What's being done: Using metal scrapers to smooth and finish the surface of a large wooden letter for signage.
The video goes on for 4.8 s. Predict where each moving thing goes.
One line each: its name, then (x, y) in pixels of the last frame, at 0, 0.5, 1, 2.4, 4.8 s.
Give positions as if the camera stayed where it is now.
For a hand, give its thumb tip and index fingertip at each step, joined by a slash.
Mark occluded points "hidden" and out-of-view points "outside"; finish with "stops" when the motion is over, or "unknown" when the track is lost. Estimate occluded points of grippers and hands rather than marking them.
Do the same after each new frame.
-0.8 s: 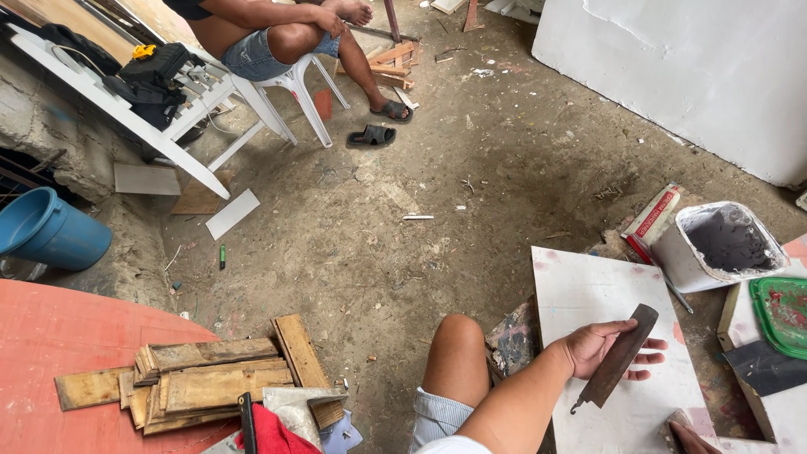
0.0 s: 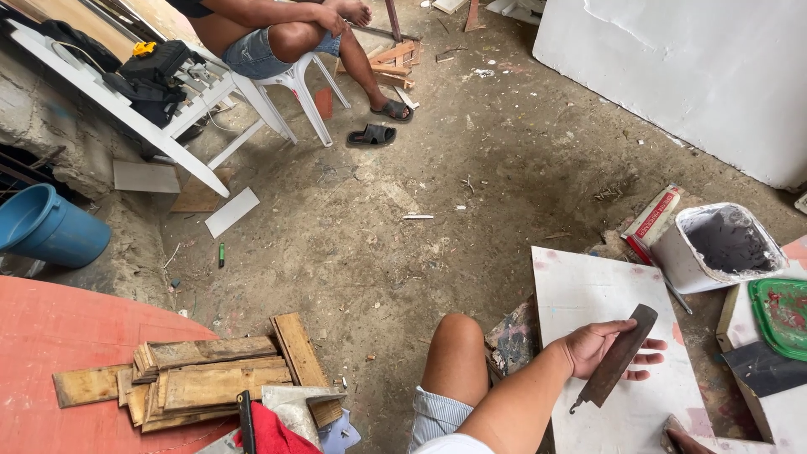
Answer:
long narrow metal scraper with a hooked tip: (619, 357) (608, 358) (614, 357) (613, 363) outside
wide rectangular dark metal scraper: hidden outside (726, 422) hidden hidden
left hand: (637, 321)/(658, 334) (619, 333)/(646, 345) (630, 322)/(645, 337) (631, 327)/(652, 339) (660, 406)/(641, 444)

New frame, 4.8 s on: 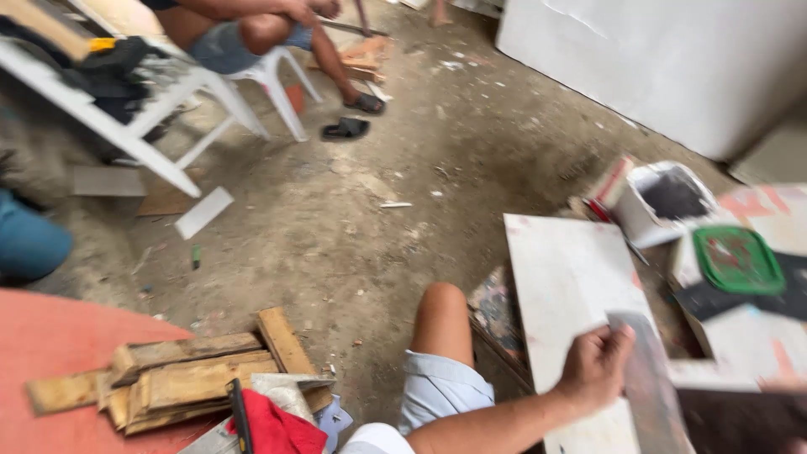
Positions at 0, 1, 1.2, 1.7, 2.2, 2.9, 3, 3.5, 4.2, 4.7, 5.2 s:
long narrow metal scraper with a hooked tip: (648, 385) (636, 385) (624, 393) outside (643, 422) (654, 378) (653, 384) (612, 374) (604, 302) stops
wide rectangular dark metal scraper: hidden outside outside outside outside outside outside outside (695, 366) (677, 348) (670, 346)
left hand: (629, 326)/(615, 361) (617, 327)/(616, 355) (605, 331)/(611, 356) (686, 419)/outside (625, 353)/(645, 373) (618, 349)/(626, 368) (631, 362)/(634, 383) (610, 330)/(602, 352) (604, 259)/(594, 279) stops

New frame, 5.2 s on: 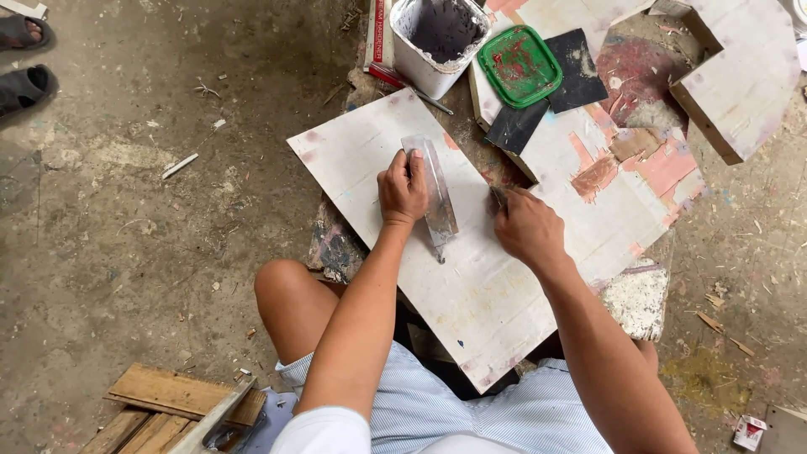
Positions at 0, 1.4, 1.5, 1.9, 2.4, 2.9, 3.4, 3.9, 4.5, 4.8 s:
wide rectangular dark metal scraper: (501, 201) (526, 215) (530, 220) (511, 183) (664, 240) (716, 284) (668, 289) (563, 208) (511, 158) (496, 161)
right hand: (504, 212)/(502, 201) (534, 225)/(506, 221) (540, 228)/(511, 228) (503, 193)/(485, 173) (664, 245)/(663, 215) (713, 293)/(705, 261) (678, 310)/(659, 276) (572, 222)/(550, 193) (529, 175)/(509, 150) (506, 167)/(484, 150)

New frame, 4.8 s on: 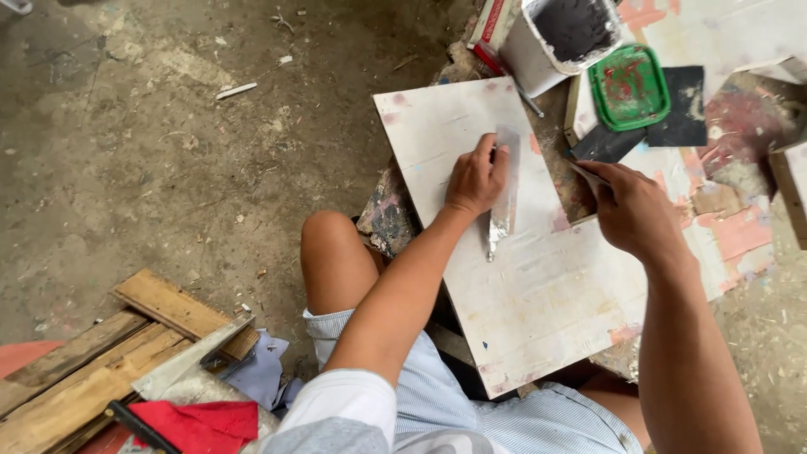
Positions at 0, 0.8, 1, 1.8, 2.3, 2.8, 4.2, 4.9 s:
long narrow metal scraper with a hooked tip: (504, 189) (487, 170) stops
wide rectangular dark metal scraper: (590, 177) (546, 138) (543, 140) (571, 164) (568, 159) (579, 165) (573, 149) (585, 148)
left hand: (504, 148)/(499, 151) (480, 137)/(473, 138) stops
right hand: (600, 186)/(580, 162) (562, 144)/(537, 132) (559, 148)/(533, 135) (560, 178)/(536, 162) (570, 172)/(539, 158) (565, 189)/(538, 164) (579, 149)/(551, 139) (585, 146)/(578, 124)

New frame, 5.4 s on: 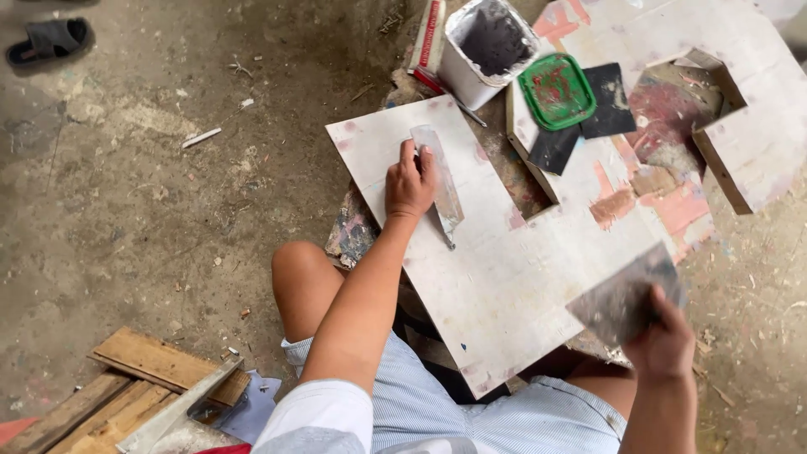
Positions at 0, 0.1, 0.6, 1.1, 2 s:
long narrow metal scraper with a hooked tip: (440, 182) (441, 182) (489, 253) (550, 320) (509, 304)
wide rectangular dark metal scraper: (627, 296) (632, 339) (658, 370) (630, 348) (565, 367)
left hand: (426, 149)/(420, 148) (425, 147)/(422, 151) (470, 214)/(449, 208) (535, 280)/(534, 290) (484, 261)/(489, 274)
right hand: (657, 289)/(642, 281) (665, 333)/(647, 319) (684, 384)/(693, 357) (648, 358)/(655, 351) (591, 364)/(570, 384)

